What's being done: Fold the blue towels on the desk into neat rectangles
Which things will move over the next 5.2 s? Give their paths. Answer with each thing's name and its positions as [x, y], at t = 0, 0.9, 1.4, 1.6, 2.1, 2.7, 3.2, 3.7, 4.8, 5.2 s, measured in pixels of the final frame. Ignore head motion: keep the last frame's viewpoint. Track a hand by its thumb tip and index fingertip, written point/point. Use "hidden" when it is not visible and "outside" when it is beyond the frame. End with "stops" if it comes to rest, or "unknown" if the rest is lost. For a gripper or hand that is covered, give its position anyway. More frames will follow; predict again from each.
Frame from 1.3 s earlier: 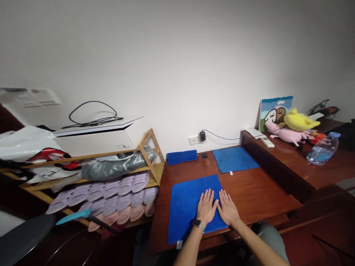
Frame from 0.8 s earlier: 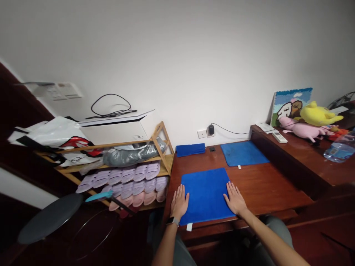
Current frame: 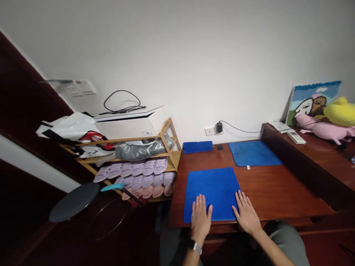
left hand: [210, 207]/[204, 195] [191, 209]/[187, 197] [232, 189]/[232, 179] [233, 190]/[233, 180] [233, 190]/[232, 179] [224, 182]/[225, 176] [225, 175]/[222, 168] [194, 175]/[190, 170] [216, 192]/[214, 182] [231, 189]/[229, 179]
right hand: [232, 206]/[235, 192] [232, 200]/[236, 188] [233, 200]/[236, 189] [234, 192]/[235, 183] [229, 176]/[230, 169] stops

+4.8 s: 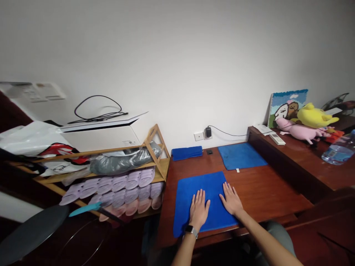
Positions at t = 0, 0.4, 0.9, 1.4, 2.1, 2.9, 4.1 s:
left hand: [209, 200]/[205, 189] [224, 195]/[221, 184] [187, 200]/[183, 190] [193, 212]/[190, 199] [186, 211]/[181, 200] [186, 207]/[181, 197] [221, 195]/[217, 183]
right hand: [219, 193]/[223, 183] [222, 195]/[223, 185] [220, 194]/[224, 184] [224, 206]/[226, 193] [224, 208]/[228, 194] [219, 195]/[223, 185] [222, 197]/[223, 186]

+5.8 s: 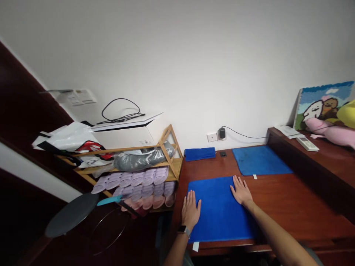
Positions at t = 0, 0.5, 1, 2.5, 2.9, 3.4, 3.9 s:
blue towel with white tag: [217, 208] [217, 208] [217, 208] [241, 234] [296, 230] [268, 138] [259, 155]
left hand: [199, 200]/[194, 190] [232, 188]/[228, 179] [194, 187]/[189, 181] [193, 234]/[199, 225] [233, 183]/[229, 178] [242, 139]/[242, 138] [243, 172]/[246, 172]

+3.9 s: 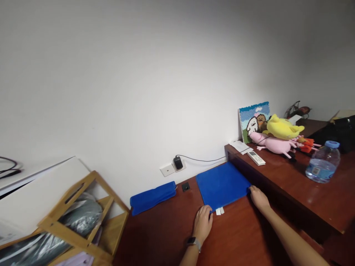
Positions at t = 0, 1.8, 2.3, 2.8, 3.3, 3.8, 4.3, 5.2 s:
blue towel with white tag: [154, 198] outside outside outside outside outside outside outside
left hand: [210, 214]/[214, 210] outside outside unknown
right hand: [254, 192]/[248, 189] outside outside [232, 265]/[229, 251] [269, 257]/[268, 249] outside outside/[293, 244] outside/[281, 258]

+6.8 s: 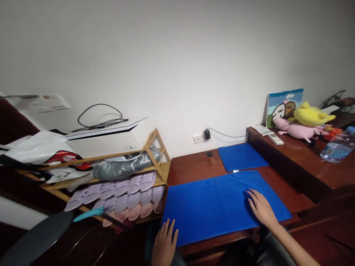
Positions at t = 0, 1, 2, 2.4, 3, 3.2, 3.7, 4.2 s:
left hand: [174, 231]/[174, 220] [182, 192]/[181, 185] [179, 192]/[176, 184] stops
right hand: [248, 199]/[246, 191] [222, 183]/[221, 175] [211, 185]/[211, 178] [250, 176]/[252, 170] [251, 176]/[254, 170] [251, 176]/[254, 171] [251, 177]/[255, 171] [247, 176]/[250, 170]

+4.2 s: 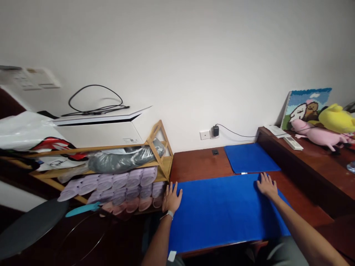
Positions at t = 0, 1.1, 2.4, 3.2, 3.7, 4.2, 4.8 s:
right hand: [256, 180]/[259, 173] [259, 181]/[262, 174] [260, 180]/[263, 172] [198, 193]/[196, 183] [264, 182]/[266, 176] [233, 182]/[233, 173] [245, 184]/[245, 176]

